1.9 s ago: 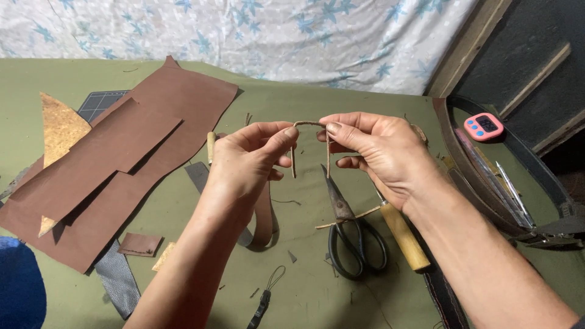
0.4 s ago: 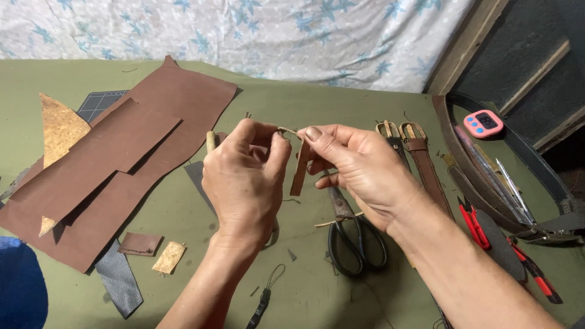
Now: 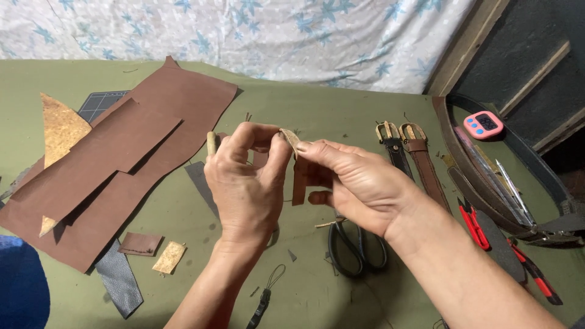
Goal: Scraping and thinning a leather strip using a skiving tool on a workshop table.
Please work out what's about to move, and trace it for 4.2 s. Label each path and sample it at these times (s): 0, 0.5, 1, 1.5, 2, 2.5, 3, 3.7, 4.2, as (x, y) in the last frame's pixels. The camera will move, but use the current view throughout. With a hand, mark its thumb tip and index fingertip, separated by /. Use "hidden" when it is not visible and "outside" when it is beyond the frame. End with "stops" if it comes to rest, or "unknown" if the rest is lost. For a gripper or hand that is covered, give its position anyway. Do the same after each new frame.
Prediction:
narrow bent brown leather strip: (288, 135) (286, 134) (288, 157) (287, 167) (292, 192) (290, 193) (298, 164) (305, 131) (304, 125)
left hand: (279, 137)/(283, 146) (278, 135)/(284, 131) (281, 143)/(287, 151) (279, 150)/(286, 157) (298, 158)/(294, 158) (295, 165)/(291, 163) (281, 162)/(287, 155) (293, 148)/(290, 129) (289, 142)/(289, 128)
right hand: (299, 147)/(292, 154) (291, 151)/(299, 161) (289, 168)/(303, 182) (284, 176)/(299, 189) (281, 181)/(290, 190) (279, 187)/(289, 197) (308, 164)/(304, 180) (325, 142)/(319, 132) (327, 131)/(318, 122)

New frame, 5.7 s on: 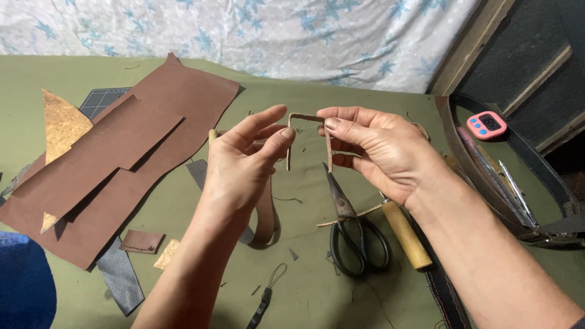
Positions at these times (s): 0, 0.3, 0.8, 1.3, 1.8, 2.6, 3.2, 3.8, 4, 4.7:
narrow bent brown leather strip: (307, 117) (308, 119) (307, 120) (307, 121) (308, 123) (301, 130) (304, 132) (300, 136) stops
left hand: (290, 130)/(286, 110) (293, 131)/(293, 116) (293, 134)/(291, 119) (292, 133)/(292, 119) (292, 137)/(288, 111) (306, 133)/(306, 133) (300, 138)/(304, 135) (294, 143)/(301, 143) stops
right hand: (329, 126)/(319, 117) (330, 125)/(320, 115) (329, 126)/(321, 117) (329, 127)/(321, 119) (328, 128)/(320, 120) (313, 136)/(307, 126) (313, 132)/(311, 142) (311, 140)/(321, 156) (312, 143)/(318, 157) (309, 144)/(304, 156)

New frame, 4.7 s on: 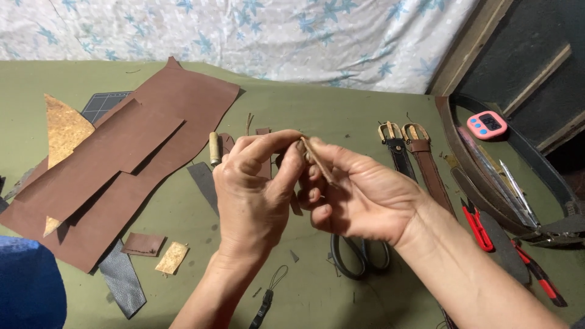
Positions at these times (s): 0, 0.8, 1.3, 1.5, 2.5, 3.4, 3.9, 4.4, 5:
narrow bent brown leather strip: (304, 141) (311, 141) (320, 145) (321, 144) (317, 149) (313, 153) (313, 154) (315, 156) (313, 161)
left hand: (298, 147)/(303, 141) (306, 144)/(309, 143) (315, 146)/(318, 143) (315, 147)/(318, 142) (312, 148)/(316, 144) (308, 153)/(311, 152) (309, 152)/(314, 153) (310, 156)/(313, 154) (305, 159)/(312, 154)
right hand: (312, 144)/(307, 156) (318, 139)/(306, 152) (327, 144)/(323, 148) (330, 143)/(326, 147) (327, 150)/(323, 143) (323, 158)/(318, 152) (322, 160)/(323, 153) (328, 155)/(322, 154) (320, 158)/(321, 158)

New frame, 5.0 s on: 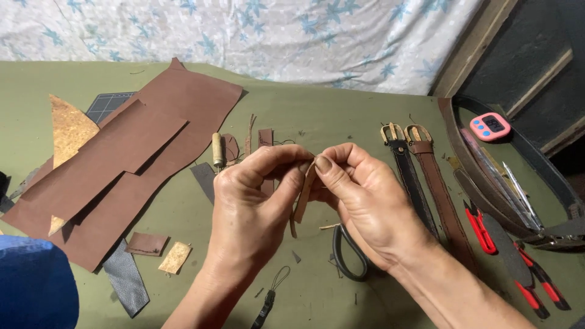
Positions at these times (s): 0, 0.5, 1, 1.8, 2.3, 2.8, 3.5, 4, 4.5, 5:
narrow bent brown leather strip: (312, 166) (313, 149) (319, 141) (300, 117) (303, 117) (301, 115) (300, 116) (300, 120) (299, 127) (303, 133)
left hand: (304, 165)/(311, 160) (304, 153)/(312, 147) (308, 142)/(309, 131) (287, 126)/(287, 119) (288, 127)/(287, 120) (285, 125)/(285, 117) (284, 127)/(282, 118) (286, 128)/(283, 119) (302, 134)/(300, 117) (306, 140)/(312, 125)
right hand: (319, 163)/(320, 163) (324, 158)/(317, 155) (336, 145)/(327, 142) (320, 119)/(320, 122) (321, 114)/(324, 121) (329, 112)/(318, 119) (325, 118)/(313, 136) (319, 121)/(309, 136) (317, 128)/(314, 144) (312, 135)/(312, 149)

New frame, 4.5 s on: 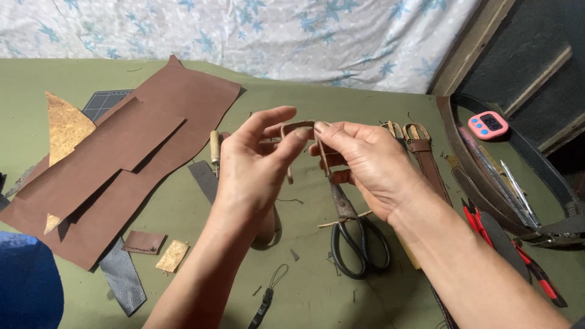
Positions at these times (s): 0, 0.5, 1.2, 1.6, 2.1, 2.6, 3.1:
narrow bent brown leather strip: (299, 124) (303, 130) (303, 130) (298, 129) (298, 122) (298, 117) (354, 119)
left hand: (302, 131)/(299, 114) (306, 137)/(312, 122) (294, 139)/(288, 127) (286, 141)/(282, 131) (287, 134)/(284, 124) (287, 129)/(284, 118) (294, 163)/(285, 146)
right hand: (316, 125)/(313, 141) (312, 132)/(311, 147) (322, 131)/(315, 141) (317, 133)/(314, 141) (322, 124)/(315, 138) (319, 124)/(317, 136) (363, 148)/(362, 144)

